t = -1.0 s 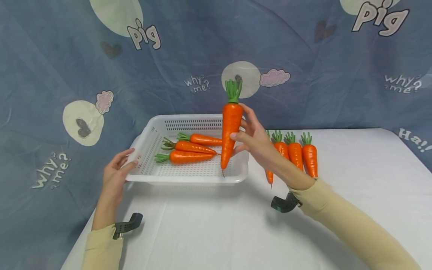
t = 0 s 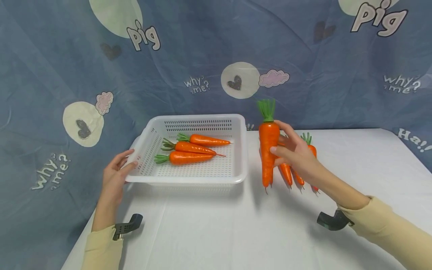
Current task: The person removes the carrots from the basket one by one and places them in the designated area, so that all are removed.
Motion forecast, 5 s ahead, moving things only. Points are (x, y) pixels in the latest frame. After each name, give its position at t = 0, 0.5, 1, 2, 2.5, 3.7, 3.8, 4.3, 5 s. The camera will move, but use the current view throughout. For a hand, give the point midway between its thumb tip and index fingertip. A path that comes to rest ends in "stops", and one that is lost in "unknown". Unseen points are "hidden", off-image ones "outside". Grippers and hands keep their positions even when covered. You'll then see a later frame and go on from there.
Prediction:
orange toy carrot: (269, 146) (294, 148) (322, 153) (336, 159) (332, 160) (323, 160) stops
right hand: (265, 134) (288, 136) (311, 138) (326, 148) (322, 151) (324, 150) (324, 150) (309, 150) (272, 157)

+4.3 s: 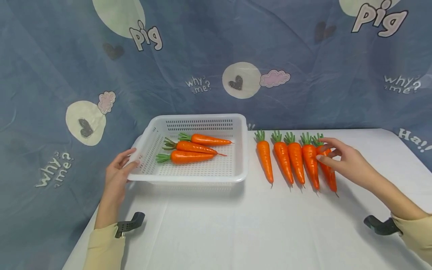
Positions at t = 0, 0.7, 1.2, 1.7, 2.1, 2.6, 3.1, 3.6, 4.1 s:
right hand: (310, 150) (273, 156) (255, 159) (234, 158) (218, 157) (198, 146) (185, 138) (167, 137) (167, 145)

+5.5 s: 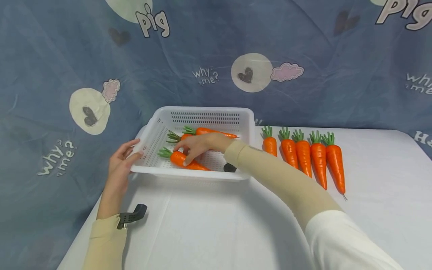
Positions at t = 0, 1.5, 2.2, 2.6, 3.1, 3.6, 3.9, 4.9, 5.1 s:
plump orange toy carrot: (185, 161) (187, 142) (198, 129) (204, 127) (215, 129) (225, 133) (232, 137) (265, 142) (274, 144)
right hand: (172, 157) (172, 138) (185, 123) (191, 119) (205, 118) (214, 121) (222, 124) (255, 129) (265, 131)

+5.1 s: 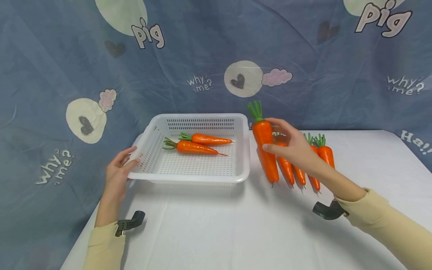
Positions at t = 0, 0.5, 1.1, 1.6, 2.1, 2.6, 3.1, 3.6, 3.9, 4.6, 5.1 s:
plump orange toy carrot: (265, 145) (288, 148) (317, 150) (333, 153) (343, 157) (349, 160) (352, 164) (348, 165) (344, 164) stops
right hand: (257, 133) (280, 135) (306, 137) (323, 141) (334, 145) (339, 148) (342, 155) stops

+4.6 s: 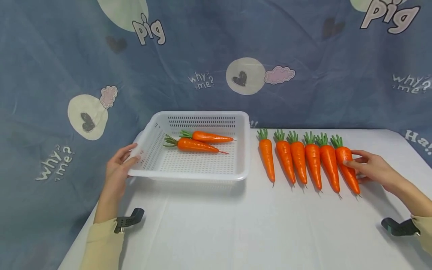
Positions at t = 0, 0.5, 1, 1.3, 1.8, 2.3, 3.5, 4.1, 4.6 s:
right hand: (340, 157) (343, 157) (341, 156) (343, 153) (331, 143) (298, 151) (252, 156) (234, 150) (219, 141)

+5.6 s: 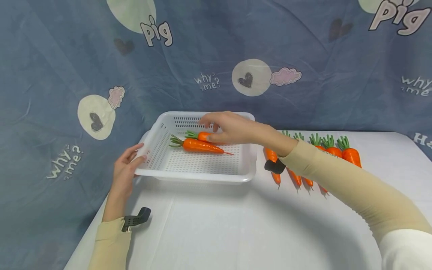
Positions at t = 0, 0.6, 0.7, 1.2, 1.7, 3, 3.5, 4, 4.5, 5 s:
orange toy carrot with dark leaves: (199, 146) (199, 146) (199, 146) (199, 146) (199, 146) (194, 158) (192, 153) (193, 146) (194, 141) (196, 128)
right hand: (196, 132) (179, 127) (178, 127) (174, 130) (181, 138) (181, 156) (180, 151) (181, 144) (182, 137) (186, 119)

